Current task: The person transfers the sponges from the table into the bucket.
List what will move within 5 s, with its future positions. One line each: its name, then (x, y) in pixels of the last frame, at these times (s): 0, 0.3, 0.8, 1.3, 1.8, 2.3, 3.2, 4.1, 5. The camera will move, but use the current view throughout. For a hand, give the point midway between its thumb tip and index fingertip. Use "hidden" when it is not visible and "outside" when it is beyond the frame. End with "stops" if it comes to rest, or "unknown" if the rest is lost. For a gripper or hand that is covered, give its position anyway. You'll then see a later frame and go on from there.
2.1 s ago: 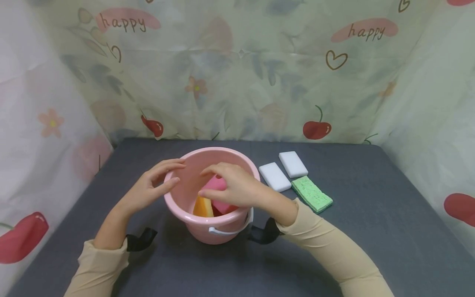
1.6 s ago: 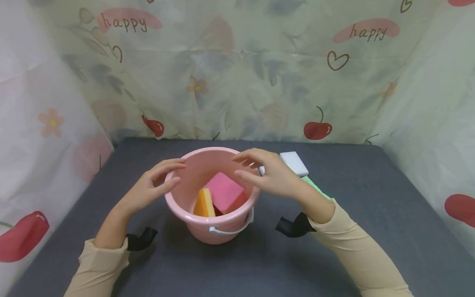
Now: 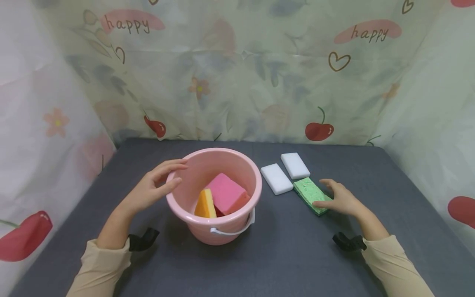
green sponge: (312, 196) (313, 195) (313, 194) (317, 190) (320, 183) (319, 173) (312, 166) (293, 152) (261, 150)
right hand: (313, 191) (312, 194) (313, 194) (318, 189) (321, 183) (323, 176) (318, 167) (303, 157) (275, 155)

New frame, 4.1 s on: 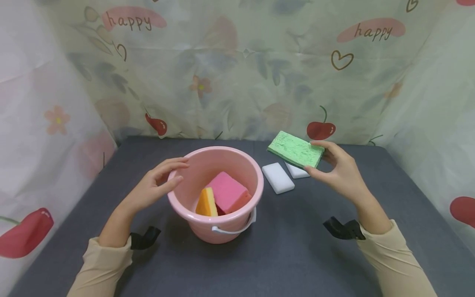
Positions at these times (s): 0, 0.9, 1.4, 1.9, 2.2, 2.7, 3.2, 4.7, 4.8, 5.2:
green sponge: (296, 151) (264, 149) (247, 154) (231, 162) (225, 165) (214, 172) stops
right hand: (305, 156) (277, 154) (260, 158) (244, 165) (236, 166) (224, 172) (217, 172) (268, 156) (273, 157) (281, 165)

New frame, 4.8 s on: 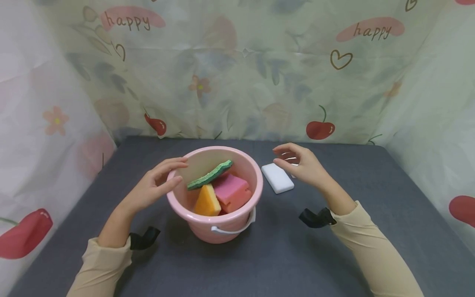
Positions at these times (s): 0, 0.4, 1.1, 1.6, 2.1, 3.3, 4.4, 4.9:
white sponge: (278, 178) (278, 178) (278, 178) (276, 178) (276, 177) (284, 163) (277, 149) hidden
right hand: (273, 157) (280, 165) (280, 177) (279, 180) (279, 179) (289, 166) (287, 155) (282, 157)

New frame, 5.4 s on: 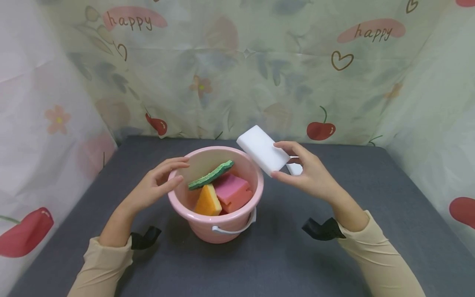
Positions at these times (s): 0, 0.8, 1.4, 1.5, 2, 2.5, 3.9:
white sponge: (263, 150) (240, 159) (224, 167) (223, 167) (217, 173) (211, 182) (203, 196)
right hand: (273, 160) (252, 168) (238, 175) (237, 174) (231, 177) (225, 183) (210, 191)

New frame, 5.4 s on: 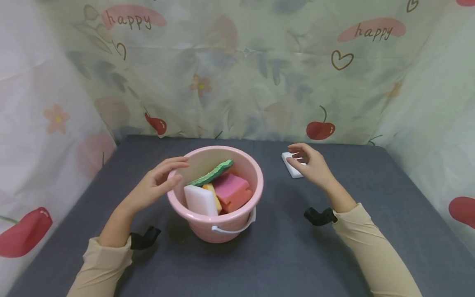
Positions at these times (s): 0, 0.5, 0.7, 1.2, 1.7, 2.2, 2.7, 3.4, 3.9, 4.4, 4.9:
white sponge: (295, 165) (295, 165) (295, 165) (295, 164) (295, 164) (297, 163) (300, 159) (299, 153) (294, 149) (291, 148) (282, 150)
right hand: (286, 154) (298, 161) (299, 163) (298, 166) (298, 166) (301, 165) (303, 162) (301, 158) (297, 155) (294, 156) (288, 159)

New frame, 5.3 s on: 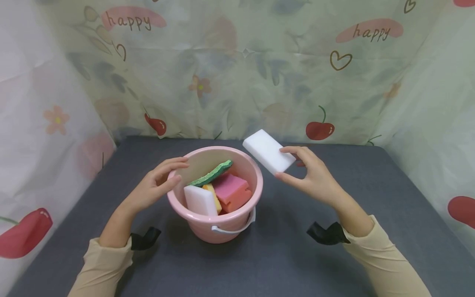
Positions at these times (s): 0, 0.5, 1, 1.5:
white sponge: (269, 153) (248, 168) (236, 173) hidden
right hand: (278, 164) (261, 178) (250, 182) unknown

